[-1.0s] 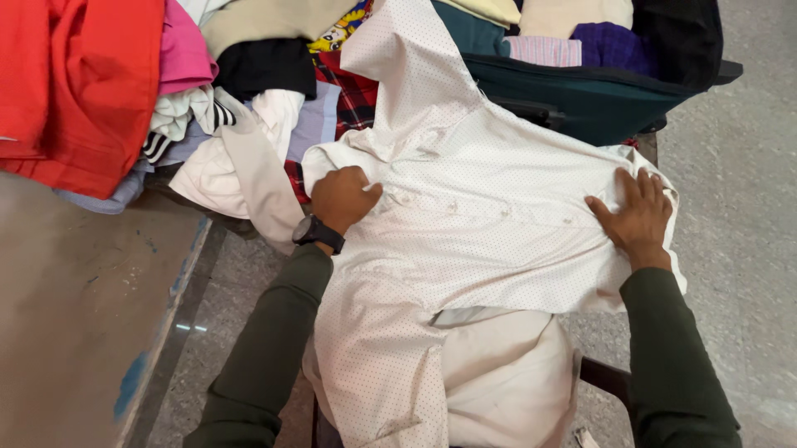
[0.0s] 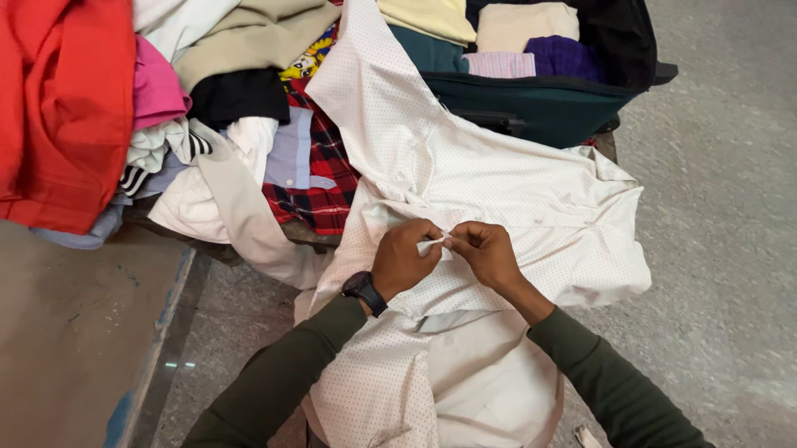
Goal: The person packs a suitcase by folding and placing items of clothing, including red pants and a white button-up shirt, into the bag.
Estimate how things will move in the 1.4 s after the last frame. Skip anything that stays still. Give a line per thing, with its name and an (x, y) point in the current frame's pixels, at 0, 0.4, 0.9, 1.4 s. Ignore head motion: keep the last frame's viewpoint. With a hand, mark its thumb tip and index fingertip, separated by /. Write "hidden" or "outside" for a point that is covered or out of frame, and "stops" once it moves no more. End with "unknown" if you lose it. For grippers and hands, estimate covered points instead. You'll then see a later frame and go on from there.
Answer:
left hand: (442, 244)/(436, 238) (439, 235)/(436, 228) (435, 233)/(431, 230) (433, 228)/(427, 233)

